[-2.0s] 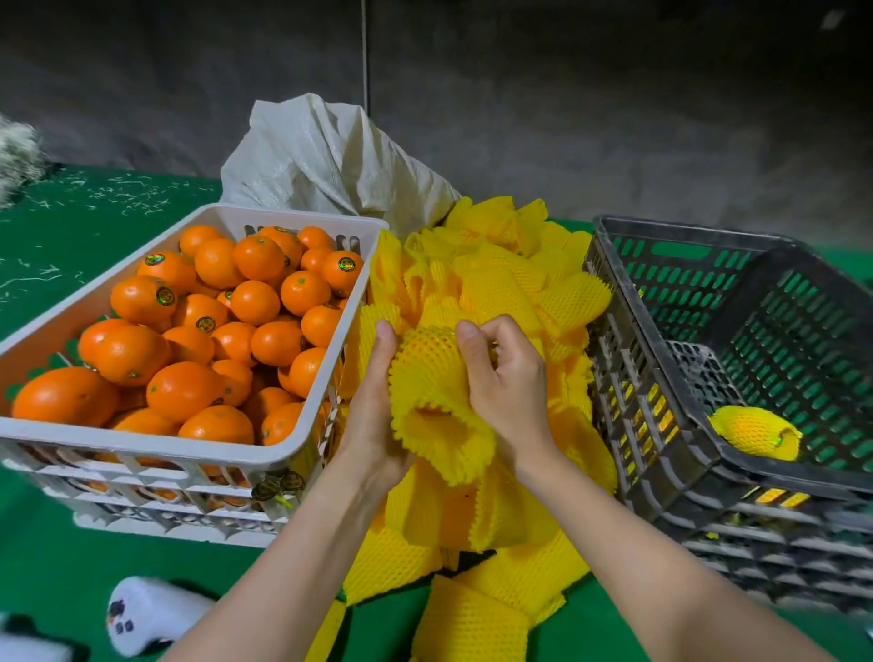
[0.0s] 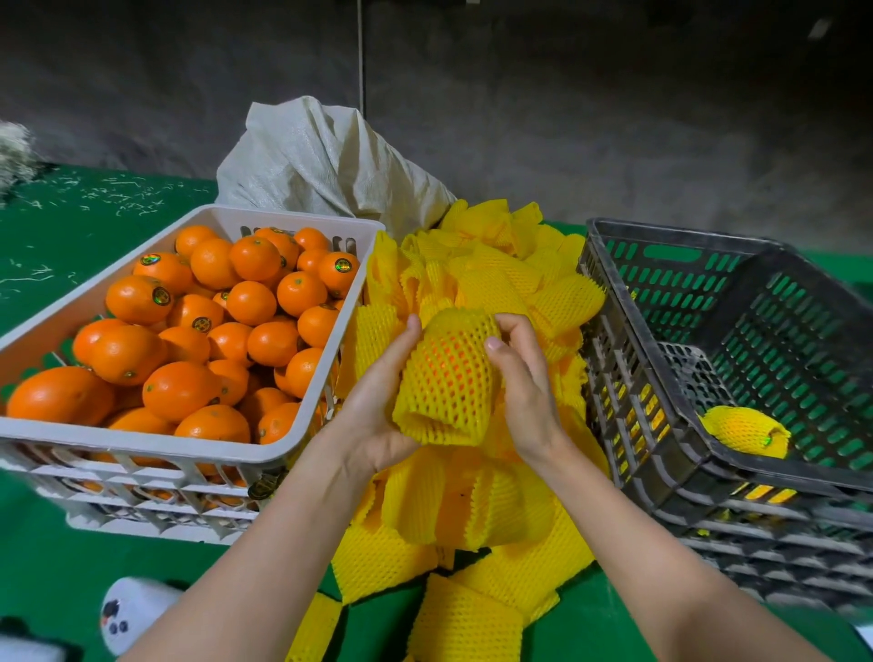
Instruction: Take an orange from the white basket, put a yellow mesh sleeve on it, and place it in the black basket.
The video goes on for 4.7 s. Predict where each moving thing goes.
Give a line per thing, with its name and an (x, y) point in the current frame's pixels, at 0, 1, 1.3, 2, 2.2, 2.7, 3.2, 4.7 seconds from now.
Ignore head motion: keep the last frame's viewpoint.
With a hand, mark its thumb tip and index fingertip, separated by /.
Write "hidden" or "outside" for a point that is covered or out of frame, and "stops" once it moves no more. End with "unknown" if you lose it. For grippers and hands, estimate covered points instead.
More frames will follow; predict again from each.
orange: (447, 375) (470, 371) (635, 274) hidden hidden hidden hidden hidden
yellow mesh sleeve: (447, 378) (478, 377) (718, 268) hidden hidden hidden (675, 327) (675, 327)
orange: (255, 259) (255, 259) (255, 259) (255, 259) (255, 259) (255, 259) (255, 259) (222, 256)
left hand: (424, 318)/(480, 344) (427, 284)/(468, 316) (485, 319)/(509, 338) (471, 346)/(484, 343) (472, 348)/(483, 346) (466, 346)/(477, 344) (407, 352)/(417, 347) (272, 275)/(237, 239)
right hand: (481, 332)/(473, 328) (437, 388)/(450, 331) (603, 272)/(671, 229) (615, 372)/(630, 316) (617, 371)/(628, 318) (588, 249)/(587, 227) (501, 319)/(495, 304) (372, 300)/(333, 276)

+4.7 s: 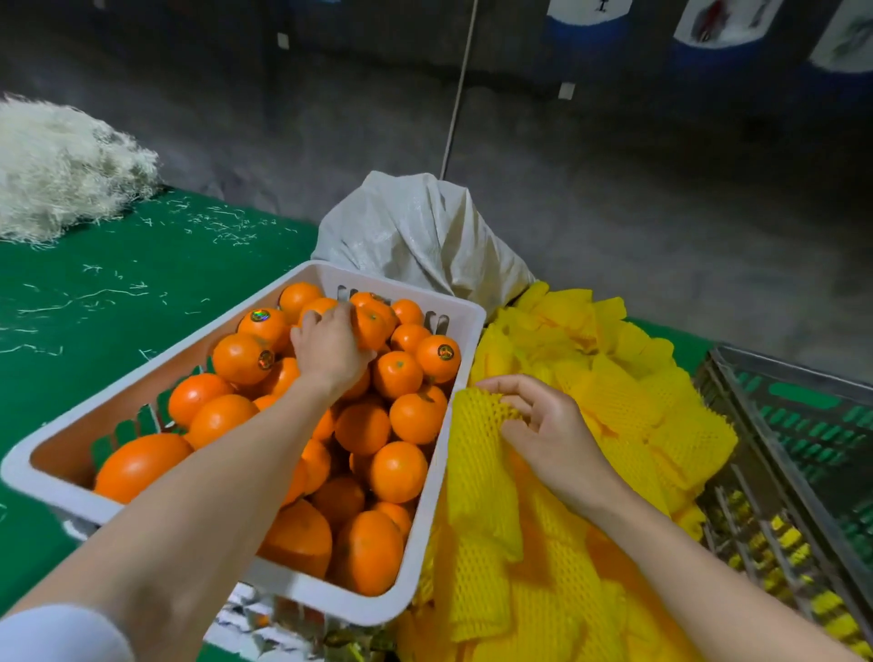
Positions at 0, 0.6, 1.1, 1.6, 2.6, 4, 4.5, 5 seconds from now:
orange: (327, 322) (544, 407) (608, 509) (605, 522) (592, 539) (614, 574) (609, 586) (609, 580)
yellow mesh sleeve: (483, 468) (608, 525) (662, 585) (602, 629) (610, 557) (616, 570) (617, 575) (618, 564)
left hand: (371, 349)/(345, 306) (541, 429)/(560, 369) (670, 527)/(616, 463) (592, 504)/(598, 489) (551, 448)/(563, 484) (648, 548)/(635, 534) (628, 532)/(644, 542) (648, 518)/(589, 486)
right hand: (501, 419)/(472, 392) (574, 475)/(558, 440) (659, 497)/(654, 486) (629, 533)/(653, 569) (631, 480)/(586, 547) (655, 517)/(629, 527) (650, 545)/(657, 529) (643, 556)/(625, 526)

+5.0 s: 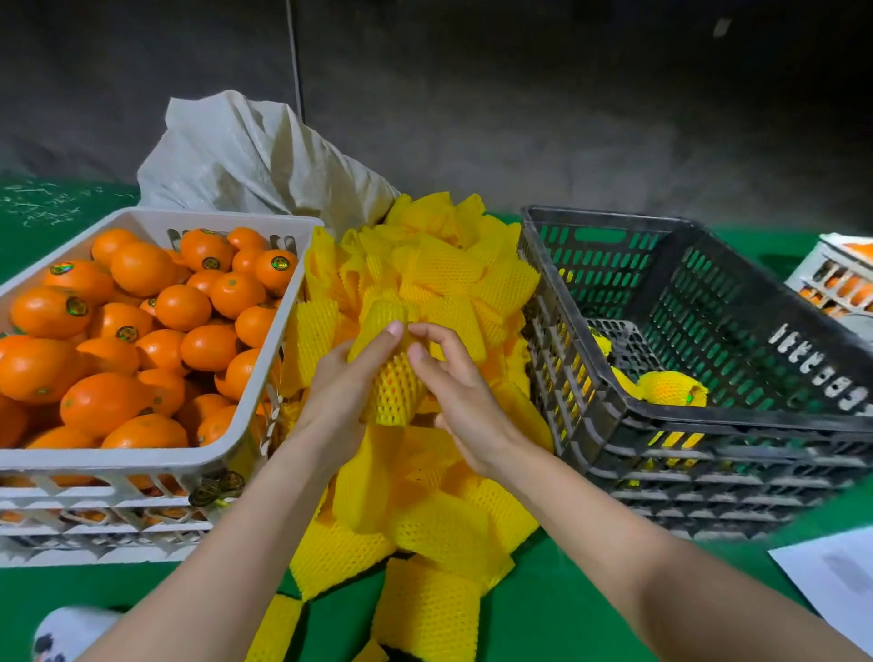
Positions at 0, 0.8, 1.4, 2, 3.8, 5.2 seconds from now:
orange: (393, 378) (622, 251) hidden hidden hidden hidden
yellow mesh sleeve: (390, 362) (629, 242) (592, 324) (598, 340) stops
orange: (256, 326) (256, 326) (256, 326) (256, 326) (252, 323) (392, 340)
yellow mesh sleeve: hidden (387, 339) (387, 339) (387, 339) (326, 343) (430, 426)
left hand: (400, 321)/(391, 327) (561, 317)/(547, 307) (579, 321)/(571, 303) (475, 323)/(480, 311) (259, 338)/(236, 304) (396, 338)/(393, 308)
right hand: (404, 350)/(396, 336) (590, 250)/(616, 222) (552, 345)/(554, 332) (528, 209)/(528, 197) (337, 306)/(340, 309) (383, 373)/(364, 361)

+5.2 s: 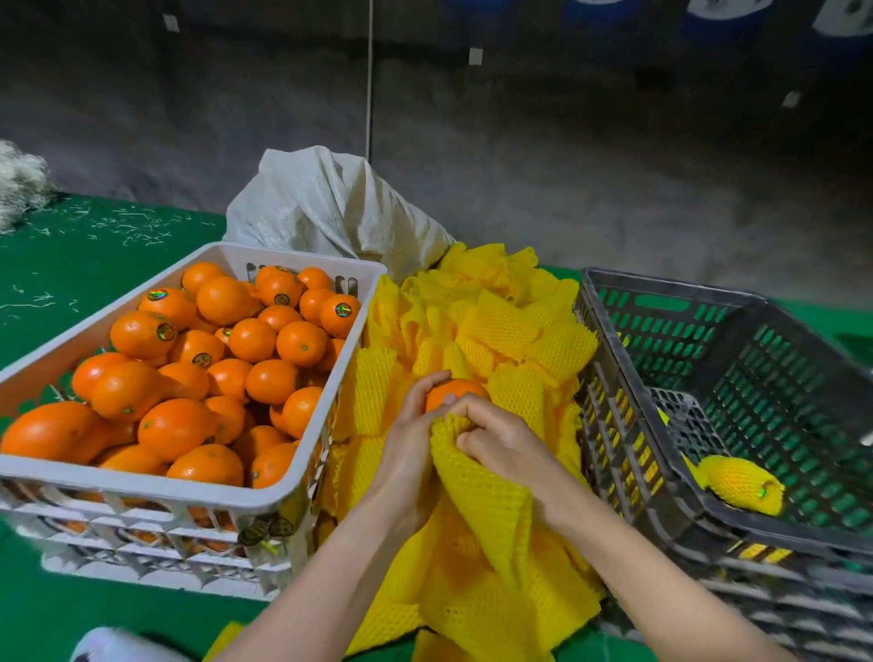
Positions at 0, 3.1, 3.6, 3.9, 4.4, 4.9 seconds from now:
orange: (456, 403) (470, 442) (459, 427) (485, 410) (724, 443) hidden
yellow mesh sleeve: (486, 498) (472, 445) (461, 433) (489, 420) (718, 439) (707, 482)
left hand: (457, 399)/(457, 370) (487, 401)/(508, 413) (458, 380)/(472, 383) (456, 359)/(497, 366) (658, 411)/(687, 410) (636, 405)/(665, 402)

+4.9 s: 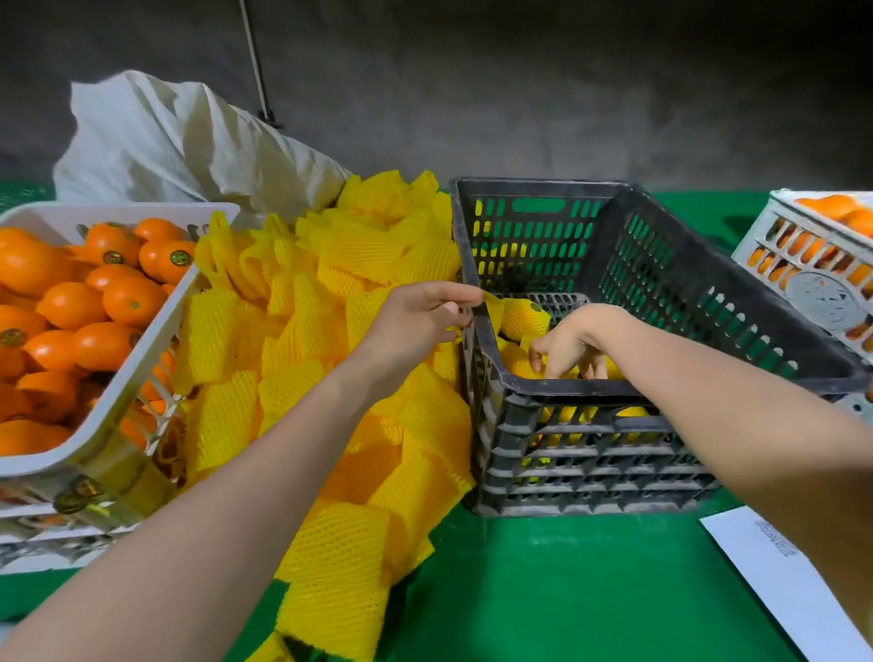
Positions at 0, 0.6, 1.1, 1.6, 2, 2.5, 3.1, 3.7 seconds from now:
orange: (134, 300) (134, 300) (134, 300) (134, 300) (137, 301) (118, 250) (244, 324) (256, 342)
yellow mesh sleeve: hidden hidden (264, 348) (168, 343) (178, 322) (206, 346) (280, 420) (297, 381)
left hand: (453, 301)/(481, 293) (249, 313)/(267, 308) (229, 341)/(219, 320) (168, 303)/(144, 316) (135, 321)/(132, 272) (136, 243)/(117, 205) (237, 292)/(259, 293) (254, 331)/(278, 310)
right hand: (543, 384)/(540, 368) (296, 382)/(325, 352) (278, 321)/(272, 264) (167, 300)/(167, 290) (195, 285)/(173, 276) (190, 277)/(172, 284) (245, 348)/(228, 366) (299, 312)/(291, 332)

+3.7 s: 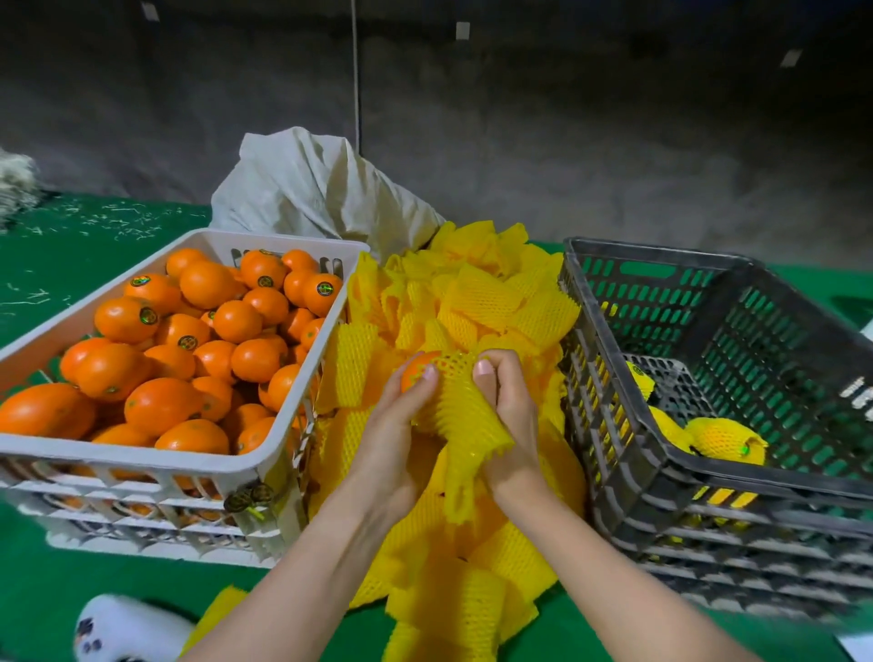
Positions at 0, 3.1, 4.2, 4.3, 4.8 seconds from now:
orange: (431, 381) (631, 297) hidden hidden hidden
yellow mesh sleeve: (467, 423) (625, 302) (681, 416) stops
yellow mesh sleeve: hidden hidden (512, 381) (512, 381) (512, 412)
left hand: (439, 372)/(441, 352) (549, 312)/(561, 307) (485, 349)/(504, 340) (469, 362)/(487, 354) (454, 404)/(453, 350)
right hand: (480, 359)/(469, 377) (593, 291)/(634, 255) (552, 335)/(555, 330) (493, 430)/(504, 410) (510, 377)/(479, 355)

